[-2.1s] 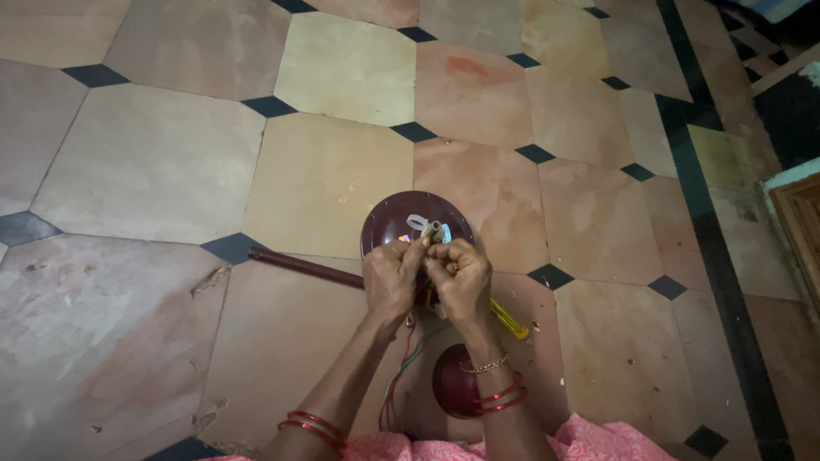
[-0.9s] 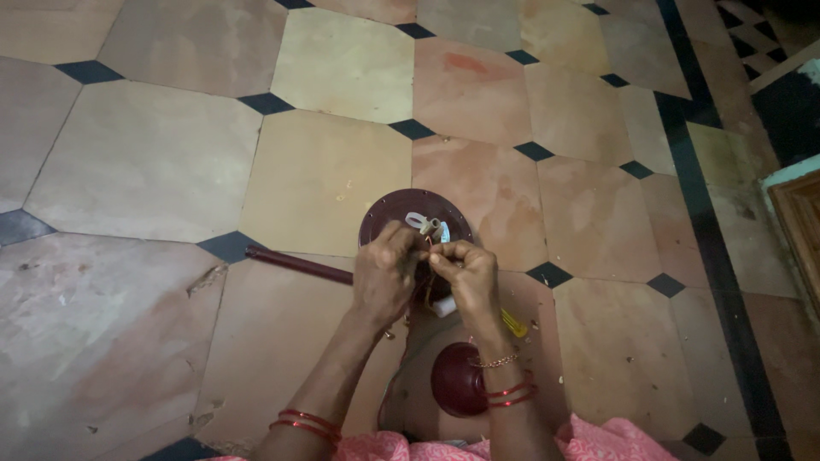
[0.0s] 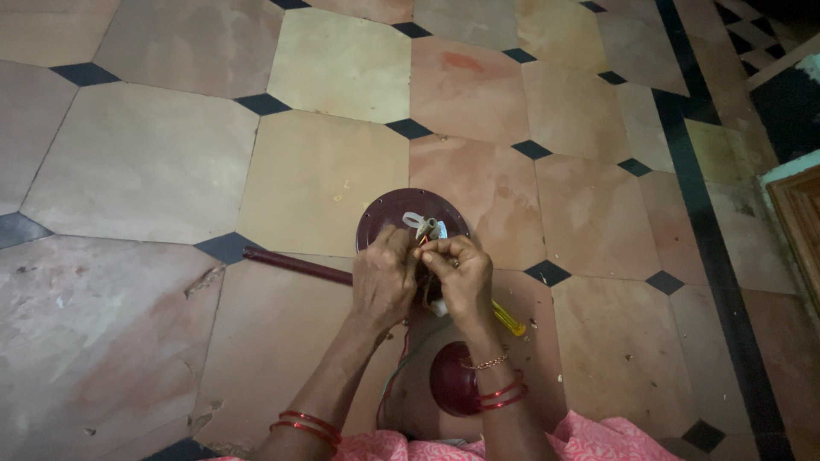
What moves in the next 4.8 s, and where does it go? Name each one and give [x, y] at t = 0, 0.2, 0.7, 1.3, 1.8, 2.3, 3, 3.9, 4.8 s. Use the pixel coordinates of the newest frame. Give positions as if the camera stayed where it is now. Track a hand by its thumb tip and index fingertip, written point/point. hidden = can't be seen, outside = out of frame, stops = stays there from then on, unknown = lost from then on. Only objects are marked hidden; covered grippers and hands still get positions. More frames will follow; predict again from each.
red and black twisted wire: [405, 346] [404, 346] [404, 346] [404, 349] [405, 348] [407, 350] [408, 347] [409, 346] [420, 384]
left hand: [415, 246]/[411, 248] [415, 246]/[410, 250] [415, 239]/[410, 257] [421, 247]/[414, 239] [417, 244]/[413, 243] [412, 251]/[414, 254] [420, 246]/[418, 247] [413, 254]/[418, 260] [360, 235]/[369, 234]
right hand: [424, 255]/[423, 250] [425, 255]/[425, 250] [425, 254]/[425, 248] [431, 250]/[427, 248] [426, 252]/[425, 247] [429, 250]/[429, 248] [430, 246]/[431, 244] [422, 259]/[424, 252] [499, 264]/[497, 240]

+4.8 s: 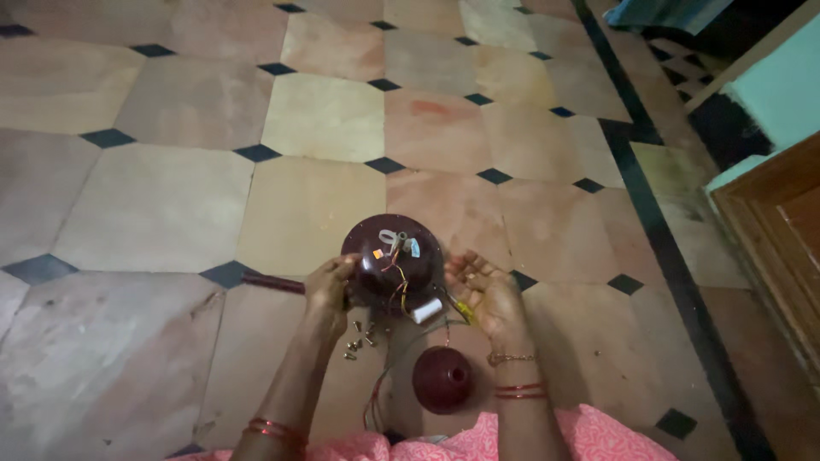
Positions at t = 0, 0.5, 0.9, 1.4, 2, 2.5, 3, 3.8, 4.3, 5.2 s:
green wire: [388, 369] [388, 369] [415, 362] [458, 351] [527, 333] [404, 365] [328, 351] [433, 345] [442, 328] hidden
red and black twisted wire: [383, 359] [383, 359] [403, 345] [429, 326] [464, 301] [435, 315] [405, 330] hidden hidden [362, 289]
white cylindrical capacitor: [427, 310] [427, 310] [427, 310] [427, 310] [427, 310] [427, 310] [394, 317] [380, 318] stops
left hand: [351, 260]/[359, 259] [335, 280]/[342, 279] [310, 284]/[314, 276] [322, 289]/[326, 281] [348, 289]/[346, 275] [451, 322]/[455, 269] [392, 275]/[399, 265] [382, 275]/[389, 265] [408, 369]/[423, 363] [361, 312]/[363, 298]
right hand: [468, 276]/[464, 256] [435, 298]/[429, 294] [411, 368]/[399, 350] [387, 361]/[380, 350] [487, 279]/[491, 269] [450, 304]/[452, 286] [434, 298]/[433, 270] [481, 294]/[481, 264] [523, 279]/[528, 263] [400, 320]/[392, 297]

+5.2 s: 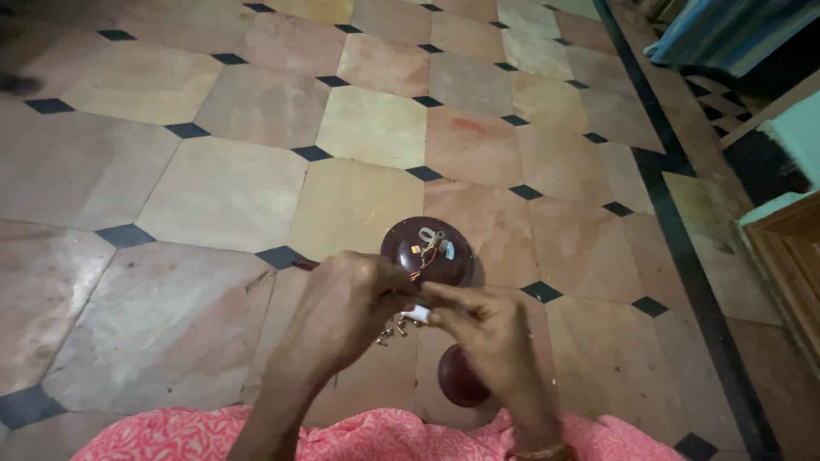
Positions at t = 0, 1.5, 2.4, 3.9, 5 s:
green wire: hidden [505, 251] [675, 319] [550, 290] [557, 303]
red and black twisted wire: [413, 278] [380, 265] [440, 298] [344, 267] [409, 286]
left hand: [410, 299]/[411, 287] [368, 270]/[370, 260] [474, 341]/[483, 314] [343, 294]/[348, 303] [395, 302]/[407, 280]
right hand: [439, 313]/[432, 290] [528, 270]/[519, 263] outside [528, 293]/[532, 277] [412, 299]/[404, 293]

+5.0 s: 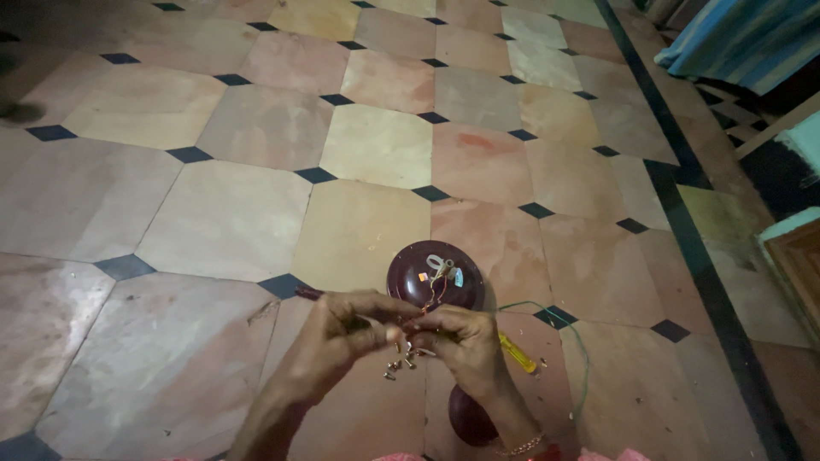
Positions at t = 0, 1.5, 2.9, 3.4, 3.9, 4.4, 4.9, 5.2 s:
maroon metal fan downrod: [311, 295] [311, 295] [311, 295] [311, 295] [356, 299] [343, 313] [396, 361] [451, 434]
red and black twisted wire: [416, 320] [449, 320] [408, 350] [421, 316] [495, 295] [492, 304] [489, 312] [481, 308]
white cylindrical capacitor: hidden hidden hidden [417, 339] [435, 341] [435, 340] [439, 350] [444, 356]
left hand: [402, 341]/[415, 317] [450, 321]/[457, 302] [414, 297]/[420, 306] [400, 304]/[410, 309] [359, 315]/[364, 295] [348, 312]/[350, 303] [382, 308]/[395, 290] [419, 338]/[436, 335]
right hand: [420, 332]/[411, 326] [463, 316]/[453, 306] [422, 354]/[411, 343] [436, 337]/[428, 330] [524, 290]/[514, 278] [529, 291]/[516, 282] [512, 296]/[501, 285] [491, 306]/[487, 277]

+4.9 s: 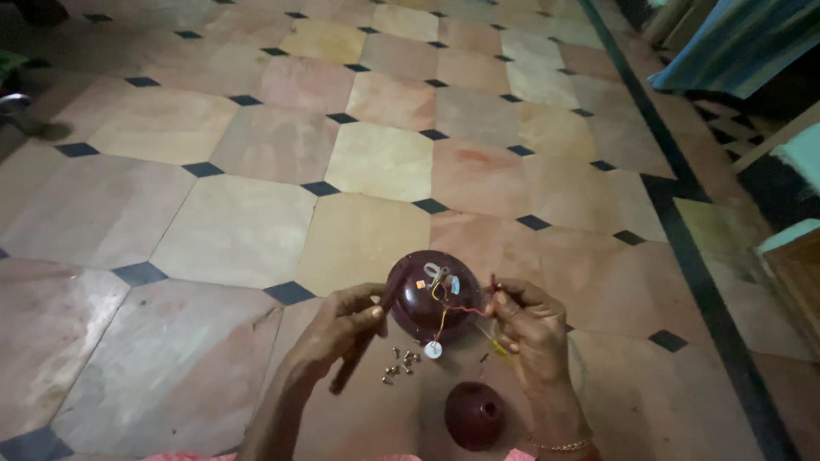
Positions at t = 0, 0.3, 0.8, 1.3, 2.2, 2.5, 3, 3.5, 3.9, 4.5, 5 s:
maroon metal fan downrod: [370, 328] [388, 346] [367, 248] [362, 251] [398, 316] [390, 266] [380, 260] [427, 240] [382, 247] [377, 239] [370, 244]
red and black twisted wire: [479, 312] [472, 309] [456, 298] [445, 293] [475, 301] [466, 321] [464, 311] [477, 329] [450, 304] [451, 302] [441, 302]
left hand: [380, 310]/[393, 294] [414, 336]/[430, 334] [412, 306]/[420, 293] [365, 243]/[371, 231] [447, 317]/[444, 315] [434, 294]/[436, 280] [433, 299]/[441, 272] [431, 278]/[428, 270] [398, 262]/[412, 257] [396, 263]/[411, 244] [380, 263]/[394, 249]
right hand: [501, 297]/[491, 288] [481, 307]/[478, 280] [467, 316]/[460, 309] [448, 315]/[442, 301] [475, 313]/[462, 292] [468, 299]/[461, 282] [463, 301]/[456, 281] [491, 295]/[490, 283] [457, 305]/[455, 277] [466, 301]/[463, 281] [447, 314]/[446, 301]

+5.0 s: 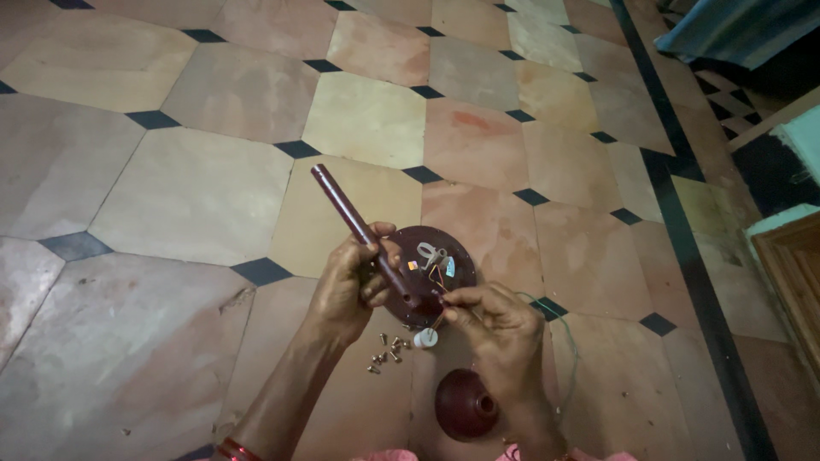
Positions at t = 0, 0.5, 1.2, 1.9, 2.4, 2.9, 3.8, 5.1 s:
maroon metal fan downrod: [369, 239] [366, 238] [389, 254] [398, 285] [386, 283] [374, 274] [364, 268] [362, 265]
red and black twisted wire: [442, 298] [437, 307] [445, 299] [460, 330] [460, 332] [441, 289] [447, 298] [443, 300]
left hand: [370, 249]/[387, 232] [382, 250]/[390, 230] [433, 291]/[434, 281] [446, 314]/[446, 304] [446, 304]/[450, 293] [421, 280]/[426, 279] [390, 256]/[411, 262] [399, 268]/[401, 251]
right hand: [449, 312]/[449, 297] [440, 310]/[439, 302] [458, 298]/[450, 296] [464, 316]/[451, 321] [463, 307]/[452, 315] [445, 299]/[444, 285] [458, 298]/[457, 288] [444, 307]/[447, 300]

